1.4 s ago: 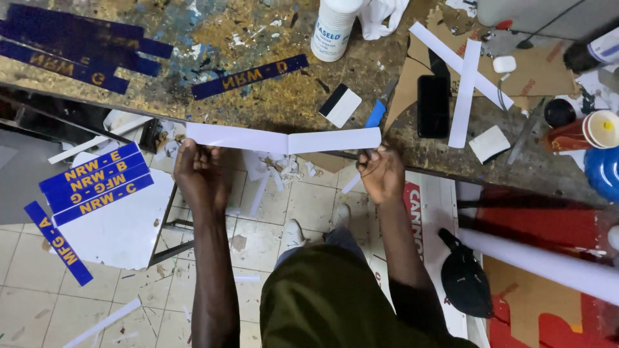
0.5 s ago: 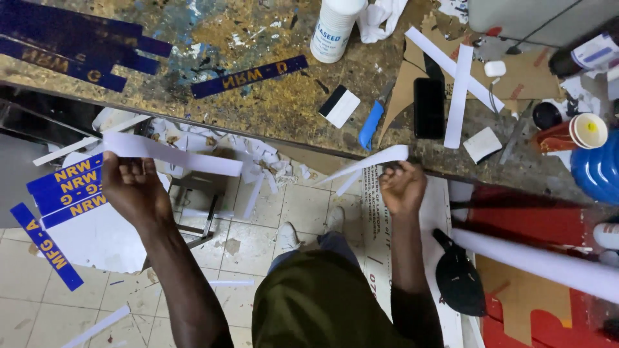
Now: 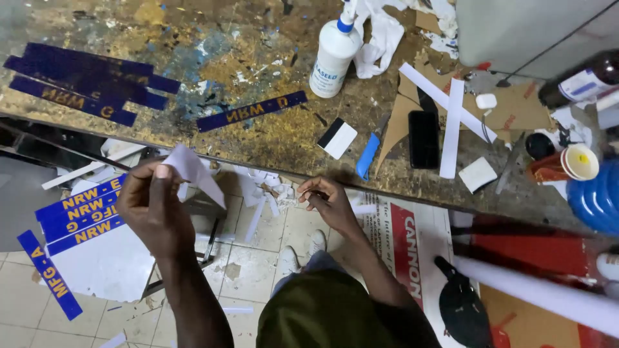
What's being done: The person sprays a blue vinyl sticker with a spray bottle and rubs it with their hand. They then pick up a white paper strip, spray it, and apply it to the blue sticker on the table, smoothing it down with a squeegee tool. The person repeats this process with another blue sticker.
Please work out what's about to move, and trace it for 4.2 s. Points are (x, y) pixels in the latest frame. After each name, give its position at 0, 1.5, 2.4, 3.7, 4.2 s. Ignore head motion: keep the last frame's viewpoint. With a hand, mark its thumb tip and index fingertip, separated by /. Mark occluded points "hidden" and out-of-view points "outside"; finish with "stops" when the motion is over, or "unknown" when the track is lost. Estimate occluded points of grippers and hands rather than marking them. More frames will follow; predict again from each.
white vinyl strip: (196, 170) (247, 2) (260, 78) (147, 179) (132, 167)
white spray bottle with blue trigger: (335, 56) (330, 53) (315, 212) (287, 260) (290, 260)
left hand: (166, 167)/(171, 167) outside/(235, 3) (216, 77)/(220, 73) (95, 183)/(102, 177) (89, 173)/(99, 162)
right hand: (306, 194)/(301, 190) (346, 10)/outside (315, 201)/(300, 172) (281, 233)/(266, 235) (283, 240)/(273, 244)

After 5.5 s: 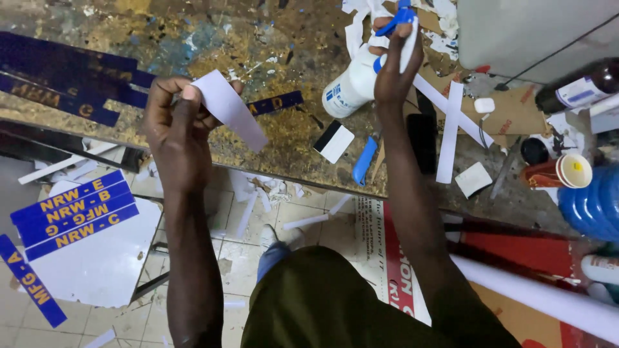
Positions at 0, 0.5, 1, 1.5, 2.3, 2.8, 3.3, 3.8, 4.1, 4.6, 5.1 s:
white vinyl strip: (232, 109) (241, 79) (186, 60) (180, 82) (241, 124) (231, 137) (258, 126) (278, 123) (260, 111) (243, 94) (240, 105)
left hand: (193, 90)/(194, 97) (208, 59)/(212, 65) (141, 56)/(153, 56) (128, 78)/(141, 76) (159, 94)/(163, 102) (142, 123)/(143, 127) (174, 102)/(174, 109) (211, 128)/(196, 123) (191, 124)/(185, 125) (175, 111)/(172, 116) (176, 120)/(177, 122)
right hand: (400, 32)/(397, 16) (394, 99)/(419, 75) (266, 164)/(270, 102) (219, 122)/(232, 97) (304, 135)/(308, 131) (286, 124)/(291, 121) (307, 135)/(310, 132) (327, 124)/(329, 121) (315, 99)/(315, 96) (303, 79)/(304, 75) (299, 84)/(301, 82)

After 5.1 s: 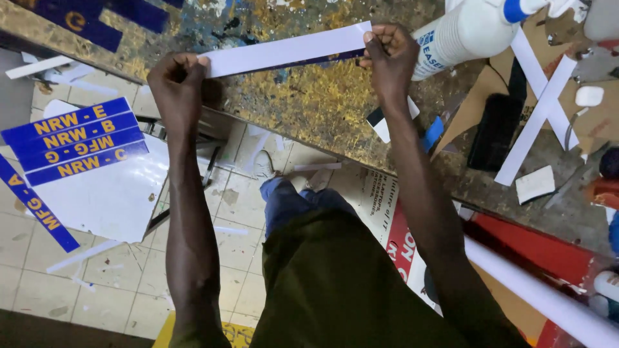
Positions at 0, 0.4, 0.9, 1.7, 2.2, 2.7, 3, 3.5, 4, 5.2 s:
white vinyl strip: (286, 50) (287, 55) (290, 55) (294, 59) (291, 57) (290, 55) (291, 56) (293, 59) (292, 63) (301, 63)
left hand: (201, 59)/(202, 63) (201, 53)/(204, 64) (212, 56)/(207, 66) (216, 62)/(210, 70) (214, 63)/(211, 67) (213, 59)/(210, 65) (213, 61)/(210, 66) (213, 67)/(210, 69) (219, 70)/(212, 71) (213, 70)/(209, 71)
right hand: (368, 32)/(371, 30) (362, 39)/(364, 38) (366, 40)/(368, 41) (368, 45)/(369, 46) (368, 46)/(367, 45) (368, 42)/(366, 41) (368, 44)/(368, 41) (369, 52)/(373, 47) (369, 57)/(375, 49) (383, 57)/(380, 47)

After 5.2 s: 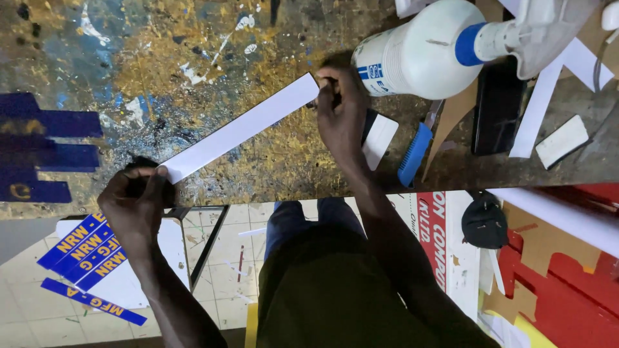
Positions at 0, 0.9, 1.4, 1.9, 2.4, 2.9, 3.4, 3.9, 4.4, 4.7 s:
white vinyl strip: (241, 129) (238, 123) (235, 121) (230, 122) (214, 138) (219, 142) (222, 141) (219, 144) (220, 143) (216, 147)
left hand: (160, 170)/(157, 172) (170, 166)/(162, 170) (183, 163)/(162, 150) (262, 163)/(223, 127) (248, 174)/(209, 143) (247, 182)/(218, 148) (247, 180)/(218, 146) (246, 180)/(218, 147) (237, 184)/(204, 151) (207, 197)/(167, 171)
right hand: (327, 86)/(319, 77) (311, 102)/(301, 56) (312, 103)/(313, 63) (310, 98)/(301, 57) (312, 106)/(302, 59) (262, 163)/(246, 137) (310, 136)/(302, 99) (301, 121)/(291, 83) (272, 155)/(249, 129) (273, 159)/(250, 132)

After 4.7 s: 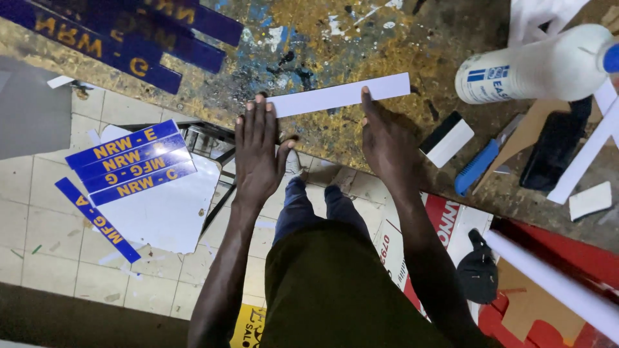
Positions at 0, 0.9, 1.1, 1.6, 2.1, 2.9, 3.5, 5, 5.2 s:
black and white squeegee: (447, 139) (450, 133) (451, 129) (448, 131) (454, 125) stops
left hand: (296, 141)/(274, 104) (295, 140)/(267, 104) (296, 139)/(270, 104) (328, 106)/(309, 85) (323, 103)/(307, 87) (296, 97)/(284, 86) (297, 97)/(285, 90) (271, 105)/(271, 89) (271, 106)/(267, 92)
right hand: (369, 126)/(365, 94) (428, 137)/(472, 113) (427, 137)/(486, 106) (426, 128)/(480, 99) (399, 82)/(407, 68) (410, 75)/(407, 76) (406, 80)/(405, 81) (416, 96)/(420, 98) (419, 79)/(422, 84)

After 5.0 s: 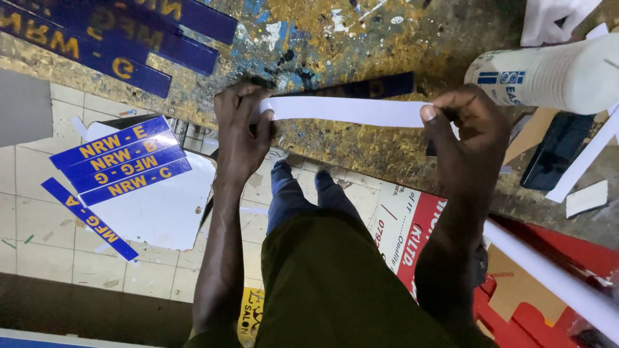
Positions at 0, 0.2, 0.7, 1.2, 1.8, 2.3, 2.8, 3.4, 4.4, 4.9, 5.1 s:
white vinyl strip: (339, 108) (333, 98) (334, 96) (329, 96) (329, 95) (330, 95) (329, 94) (334, 96) (331, 94) (330, 95) (331, 90)
left hand: (270, 109)/(269, 91) (270, 111)/(265, 94) (270, 109)/(266, 95) (271, 106)/(257, 93) (272, 106)/(262, 98) (271, 106)/(262, 97) (271, 105)/(264, 96) (272, 109)/(264, 99) (338, 127)/(333, 94) (348, 130)/(343, 95) (351, 130)/(346, 95)
right hand: (428, 108)/(432, 110) (429, 84)/(431, 88) (419, 78)/(419, 77) (414, 78)/(416, 77) (412, 74)/(413, 77) (412, 74)/(414, 77) (411, 73)/(414, 75) (425, 72)/(423, 72) (417, 100)/(417, 76) (439, 130)/(466, 104) (433, 137)/(469, 111)

